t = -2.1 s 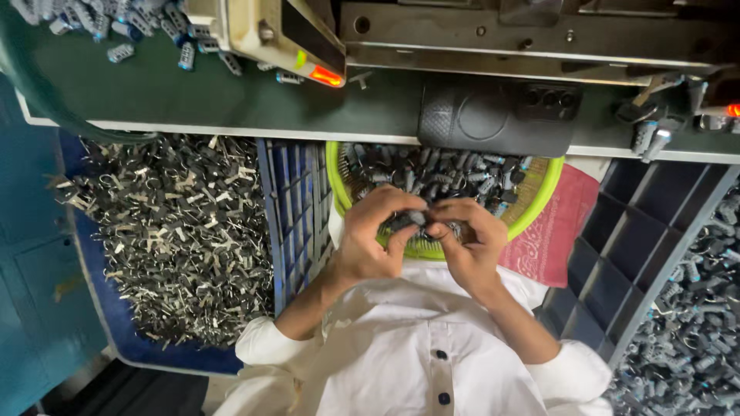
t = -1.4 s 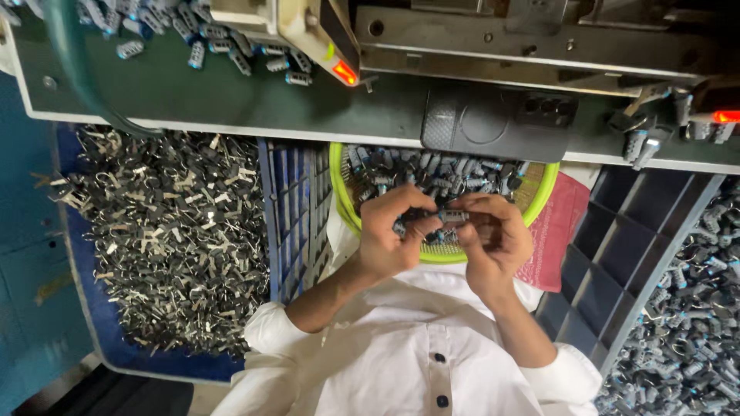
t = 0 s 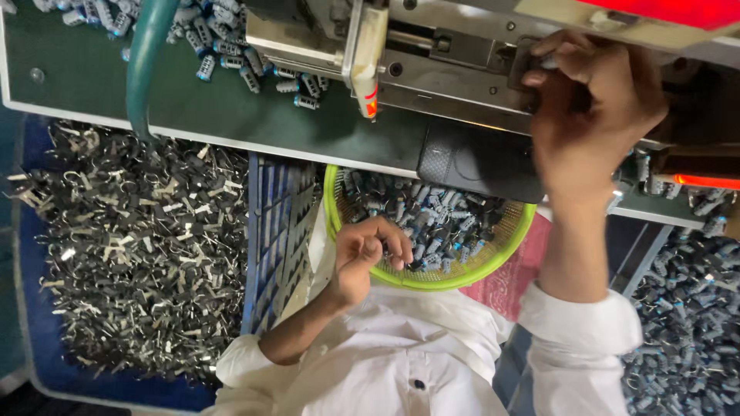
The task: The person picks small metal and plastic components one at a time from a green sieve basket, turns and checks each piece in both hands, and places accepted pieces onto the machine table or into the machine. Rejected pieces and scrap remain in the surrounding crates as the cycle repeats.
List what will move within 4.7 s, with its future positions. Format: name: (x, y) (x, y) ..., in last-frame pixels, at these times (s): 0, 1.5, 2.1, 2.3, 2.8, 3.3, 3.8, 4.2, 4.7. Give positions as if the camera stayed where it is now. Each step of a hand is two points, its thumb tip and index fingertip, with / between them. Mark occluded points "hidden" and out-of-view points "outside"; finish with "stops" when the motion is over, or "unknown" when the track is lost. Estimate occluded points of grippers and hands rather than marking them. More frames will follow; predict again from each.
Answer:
grey lock cylinder with blue end: hidden (465, 231) (475, 254) (486, 229) (618, 232) outside hidden hidden hidden
grey lock cylinder with blue end: hidden hidden hidden hidden hidden hidden (457, 255) (451, 252) (548, 158)
left hand: (372, 242)/(396, 254) (267, 215)/(280, 200) (412, 271)/(422, 242) (421, 272)/(424, 244) (393, 274)/(406, 255) (417, 267)/(436, 254) (444, 261)/(444, 239) (424, 260)/(440, 254) (399, 242)/(404, 233)
right hand: (557, 59)/(550, 56) (460, 230)/(475, 223) (470, 257)/(476, 247) (491, 239)/(499, 236) (618, 236)/(633, 238) outside (469, 247)/(472, 244) (451, 254)/(469, 247) (544, 152)/(583, 162)

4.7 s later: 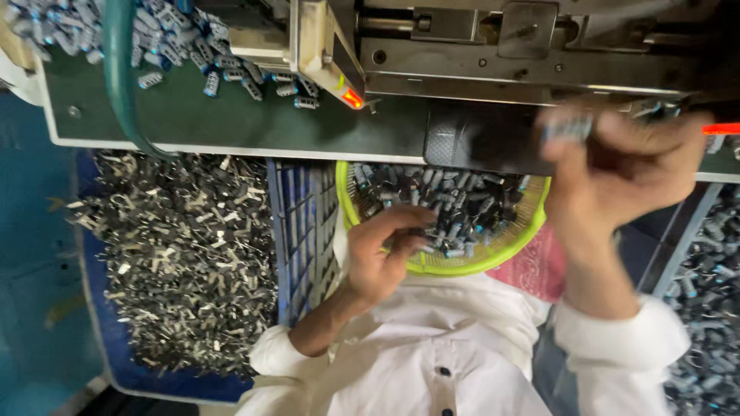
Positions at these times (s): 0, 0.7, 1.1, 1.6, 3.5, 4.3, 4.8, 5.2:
grey lock cylinder with blue end: hidden hidden hidden hidden hidden hidden (416, 246) (445, 238)
left hand: (418, 234)/(422, 225) (424, 254)/(432, 255) (437, 245)/(430, 210) (417, 237)/(423, 233) unknown
right hand: (561, 123)/(605, 127) (567, 124)/(570, 108) (453, 238)/(454, 228) (439, 237)/(457, 225) outside outside (414, 252)/(414, 236) (452, 239)/(459, 227)

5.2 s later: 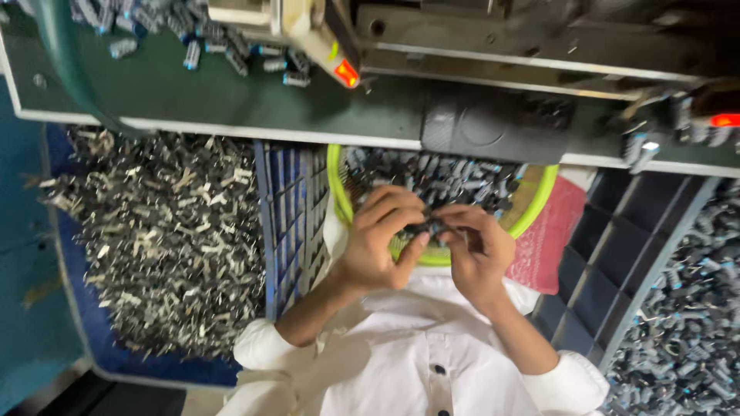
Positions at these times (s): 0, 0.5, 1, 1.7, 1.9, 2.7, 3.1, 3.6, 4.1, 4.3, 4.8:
grey lock cylinder with blue end: (436, 228) (464, 215) hidden hidden hidden hidden hidden hidden hidden hidden hidden
grey lock cylinder with blue end: hidden hidden hidden (433, 217) (454, 216) hidden hidden hidden hidden hidden hidden
grey lock cylinder with blue end: hidden hidden hidden hidden hidden hidden hidden (430, 227) (461, 227) (467, 232) (574, 152)
left hand: (419, 236)/(416, 222) (434, 245)/(433, 243) (415, 227)/(422, 224) (428, 219)/(419, 197) (432, 225)/(427, 211) (405, 226)/(404, 219) (394, 228)/(399, 218) (402, 232)/(413, 228) (429, 242)/(440, 230) (434, 247)/(447, 229) (430, 232)/(427, 216)
right hand: (443, 229)/(451, 217) (457, 222)/(474, 201) (585, 1)/outside (444, 220)/(450, 213) (456, 219)/(481, 208) (599, 12)/(588, 25) (528, 167)/(512, 138) (433, 239)/(443, 217) (464, 233)/(481, 222) (463, 246)/(486, 230) (564, 145)/(618, 146)

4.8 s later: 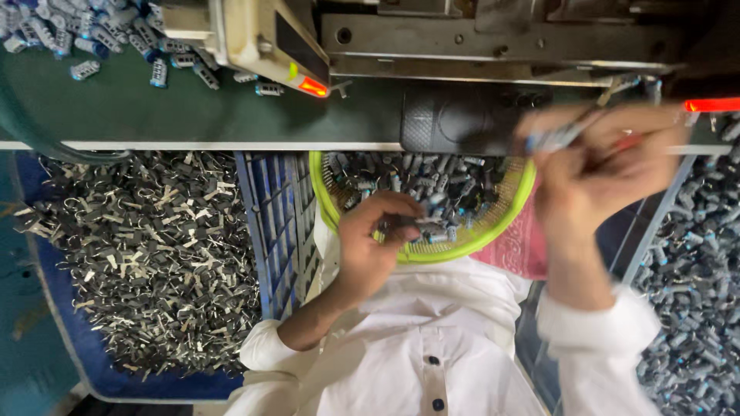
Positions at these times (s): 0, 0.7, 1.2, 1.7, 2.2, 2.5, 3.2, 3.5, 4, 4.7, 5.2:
grey lock cylinder with blue end: hidden hidden (445, 206) (536, 142) outside hidden hidden hidden hidden hidden hidden
grey lock cylinder with blue end: hidden hidden hidden hidden hidden hidden (426, 219) (450, 200) outside hidden hidden
grey lock cylinder with blue end: hidden hidden hidden hidden hidden hidden hidden hidden hidden (425, 213) (446, 210)
left hand: (418, 229)/(413, 213) (409, 219)/(404, 201) (424, 218)/(422, 201) (407, 218)/(408, 202) (384, 225)/(377, 258) (410, 261)/(386, 262) (390, 239)/(403, 227) (397, 256)/(384, 249) (393, 259)/(389, 264) (420, 228)/(416, 204) (410, 258)/(415, 246)
right hand: (541, 134)/(593, 131) (463, 184)/(490, 135) (456, 207)/(475, 198) (535, 123)/(558, 136) outside (442, 219)/(409, 194) (429, 217)/(449, 206) (451, 202)/(475, 186) (534, 15)/(540, 0) (438, 211)/(445, 210) (445, 207)/(462, 198)

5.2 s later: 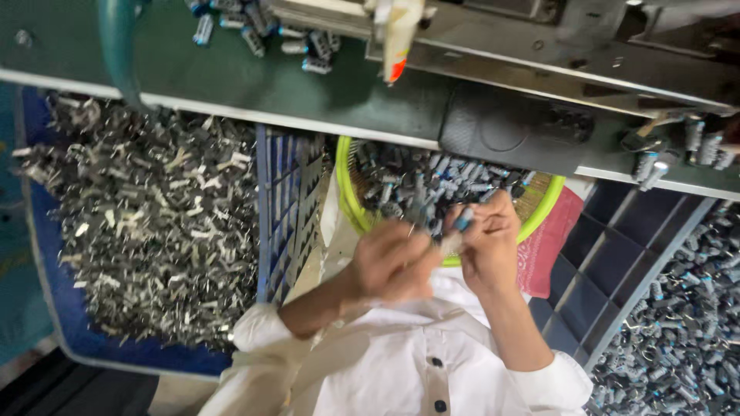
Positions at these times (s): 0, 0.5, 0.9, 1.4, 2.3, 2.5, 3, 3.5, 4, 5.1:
grey lock cylinder with blue end: hidden hidden hidden (456, 221) (604, 5) hidden hidden hidden hidden hidden
black-headed key: hidden hidden hidden (431, 215) (390, 228) (390, 224) hidden hidden hidden hidden
grey lock cylinder with blue end: hidden hidden hidden hidden hidden hidden (456, 211) (428, 213) (627, 121) hidden
black-headed key: hidden hidden hidden hidden hidden hidden (421, 213) (349, 250) hidden hidden
left hand: (427, 261)/(438, 250) (421, 254)/(417, 268) (414, 259)/(407, 269) (444, 229)/(448, 214) (416, 231)/(411, 247) (415, 226)/(413, 242) (441, 222)/(437, 205) (367, 250)/(364, 242) (345, 201)/(341, 180) (433, 220)/(428, 205)
right hand: (463, 215)/(481, 209) (639, 10)/outside (591, 110)/(600, 82) (456, 227)/(470, 216) (644, 7)/(635, 6) (628, 76)/(612, 77) (460, 215)/(471, 212) (437, 205)/(458, 206) (600, 108)/(632, 118) (457, 231)/(454, 222)

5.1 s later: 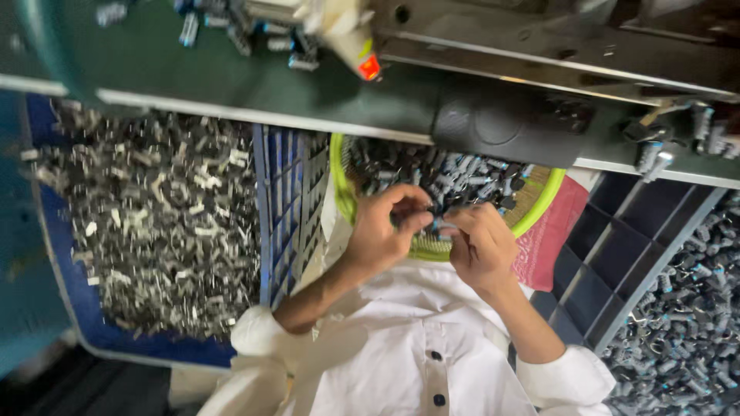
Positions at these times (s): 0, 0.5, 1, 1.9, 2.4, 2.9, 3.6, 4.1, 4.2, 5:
grey lock cylinder with blue end: (444, 224) (456, 233) (467, 230) (466, 222) (519, 203) outside hidden hidden hidden hidden
left hand: (429, 215)/(425, 200) (433, 243)/(437, 221) (438, 238)/(443, 225) (432, 248)/(432, 223) (436, 237)/(441, 218) (441, 235)/(440, 227) (466, 238)/(466, 227) (458, 217)/(454, 206) (460, 219)/(458, 208) (428, 199)/(428, 184)
right hand: (456, 226)/(451, 216) (450, 228)/(468, 218) (467, 225)/(482, 218) (460, 227)/(486, 217) (517, 207)/(535, 210) outside (469, 213)/(465, 199) (477, 208)/(499, 199) (474, 214)/(501, 205) outside

